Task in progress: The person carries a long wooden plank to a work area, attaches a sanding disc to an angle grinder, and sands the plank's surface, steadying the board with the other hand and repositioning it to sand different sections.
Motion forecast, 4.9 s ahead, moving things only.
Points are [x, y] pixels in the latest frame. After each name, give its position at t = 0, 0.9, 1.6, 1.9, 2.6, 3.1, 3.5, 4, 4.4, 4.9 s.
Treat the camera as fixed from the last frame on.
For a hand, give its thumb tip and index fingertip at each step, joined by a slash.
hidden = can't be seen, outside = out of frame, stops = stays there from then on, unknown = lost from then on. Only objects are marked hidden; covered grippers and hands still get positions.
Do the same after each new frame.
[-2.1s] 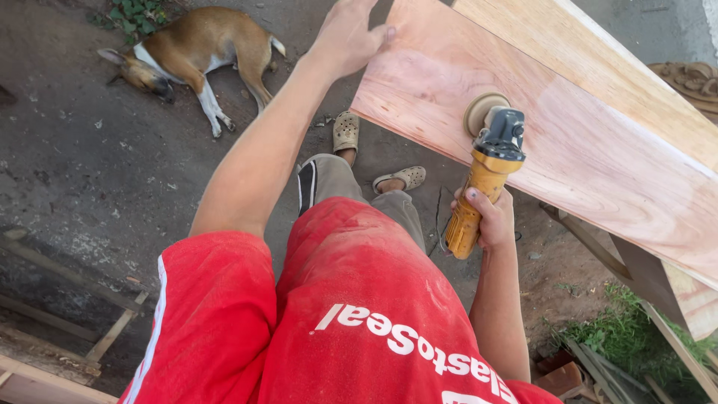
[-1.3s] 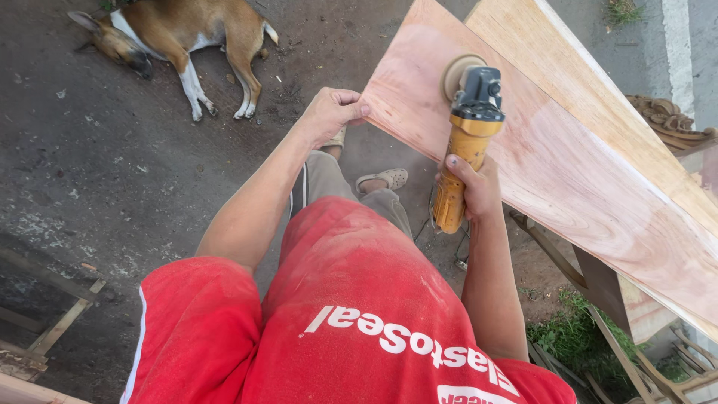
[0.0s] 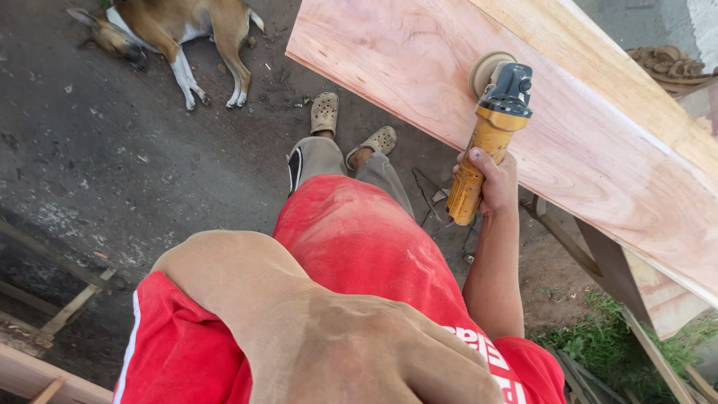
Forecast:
yellow angle grinder with sanding disc: [490, 135] [384, 59] [473, 107] [371, 73] [374, 72] [385, 102] [364, 100] [456, 145] [444, 103] [509, 142]
left hand: outside [315, 59]/[309, 42] [321, 66]/[322, 61] [316, 62]/[322, 57] [313, 59]/[325, 49] [279, 56]/[279, 36] [260, 75]/[259, 59] [371, 92]/[367, 32] [371, 52]/outside [361, 53]/outside
right hand: [473, 153]/[470, 150] [367, 81]/[373, 79] [449, 118]/[446, 120] [357, 98]/[366, 94] [360, 95]/[368, 90] [370, 128]/[375, 120] [351, 129]/[361, 113] [439, 160]/[440, 154] [426, 115]/[427, 114] [491, 145]/[485, 144]

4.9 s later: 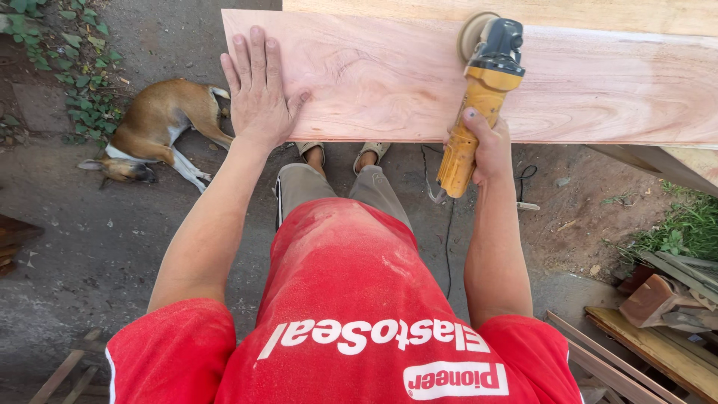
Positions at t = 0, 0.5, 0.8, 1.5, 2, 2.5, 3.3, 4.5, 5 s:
yellow angle grinder with sanding disc: [482, 101] [376, 120] [454, 129] [433, 153] [408, 127] [527, 122] [467, 134] [556, 136] [634, 120]
left hand: [310, 89]/[267, 34] [280, 61]/[273, 17] [288, 69]/[277, 24] [295, 82]/[277, 30] [314, 90]/[273, 33] [315, 51]/[255, 20] [319, 55]/[267, 20] [383, 56]/[340, 21] [477, 48]/[439, 21]
right hand: [466, 113]/[462, 113] [366, 144]/[373, 135] [438, 143]/[437, 139] [418, 171]/[420, 161] [399, 150]/[400, 139] [516, 139]/[512, 133] [462, 157]/[459, 144] [544, 149]/[538, 144] [617, 131]/[609, 125]

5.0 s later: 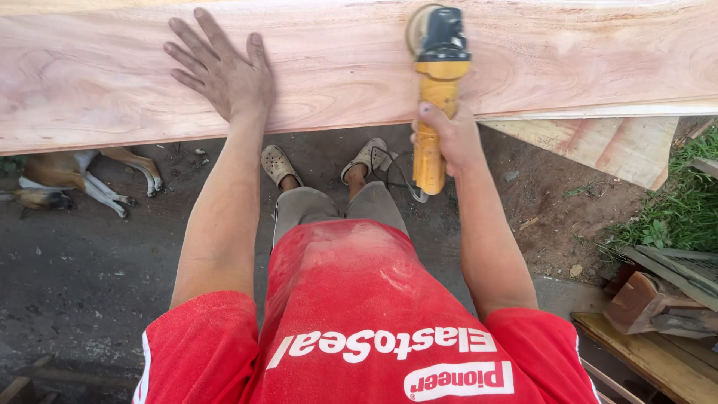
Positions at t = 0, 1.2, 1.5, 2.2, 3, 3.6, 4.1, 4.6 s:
yellow angle grinder with sanding disc: [439, 92] [411, 71] [496, 58] [422, 93] [405, 139] [427, 148] [346, 147] [417, 156]
left hand: [252, 34]/[194, 10] [234, 37]/[174, 9] [235, 40]/[175, 12] [235, 41]/[177, 13] [217, 132]/[232, 82] [157, 112]/[193, 90] [67, 123]/[115, 79] [145, 67]/[103, 16]
right hand: [418, 107]/[421, 102] [406, 96]/[407, 86] [483, 72]/[479, 72] [413, 115]/[415, 106] [395, 159]/[397, 153] [412, 158]/[409, 157] [334, 167]/[340, 159] [398, 165]/[396, 164]

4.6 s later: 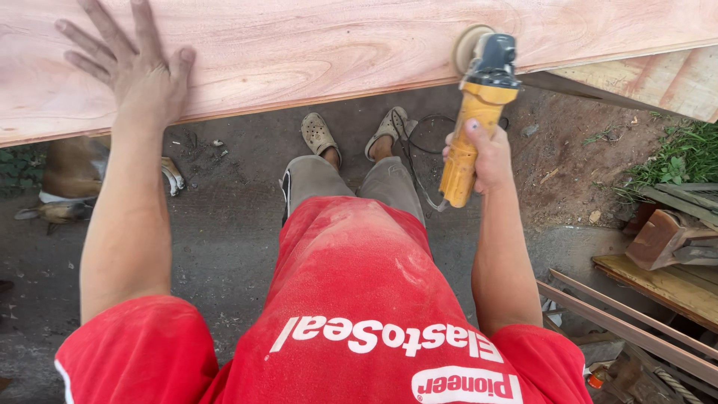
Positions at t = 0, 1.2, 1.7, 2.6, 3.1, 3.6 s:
yellow angle grinder with sanding disc: [480, 112] [458, 109] [567, 85] [572, 64] [593, 54] [575, 32]
left hand: [195, 51]/outside outside outside outside outside outside
right hand: [463, 123]/[455, 123] [455, 126]/[452, 118] [552, 94]/[540, 95] [563, 79]/[552, 79] [574, 71]/[567, 68] [563, 52]/[553, 53]

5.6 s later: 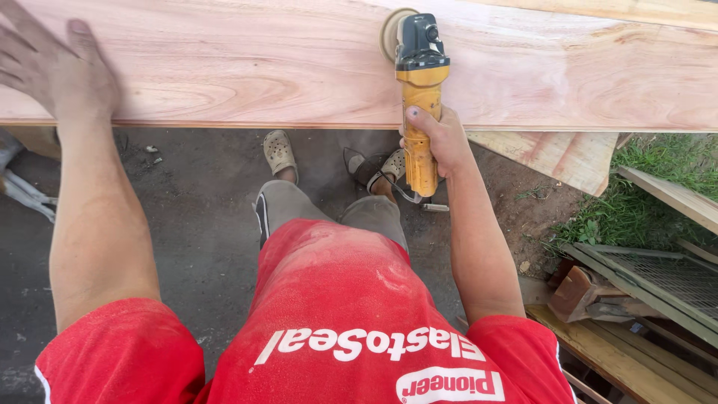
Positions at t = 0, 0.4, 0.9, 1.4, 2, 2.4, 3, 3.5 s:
yellow angle grinder with sanding disc: [421, 97] [517, 82] [558, 81] [595, 83] [514, 112] [598, 112] [503, 146] [594, 160]
left hand: [74, 18]/outside [346, 47]/[291, 18] [349, 40]/[300, 16] [341, 46]/[292, 20] [336, 46]/[289, 16] [337, 45]/[291, 18] [332, 48]/[288, 19] [337, 48]/[298, 14]
right hand: [409, 110]/[407, 114] [511, 96]/[501, 95] [547, 94]/[538, 93] [587, 91]/[573, 90] [509, 127]/[504, 119] [592, 120]/[578, 118] [499, 163]/[493, 154] [588, 167]/[580, 159]

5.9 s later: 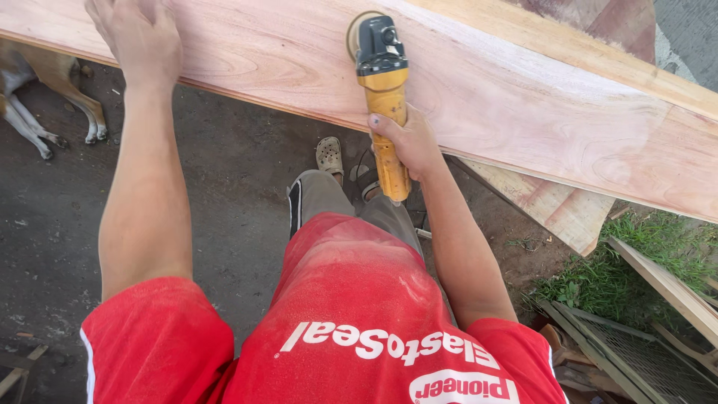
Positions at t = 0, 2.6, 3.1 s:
yellow angle grinder with sanding disc: [385, 101] [459, 330] [469, 308]
right hand: [379, 120]/[381, 118] [479, 327]/[465, 316] [487, 299]/[472, 292]

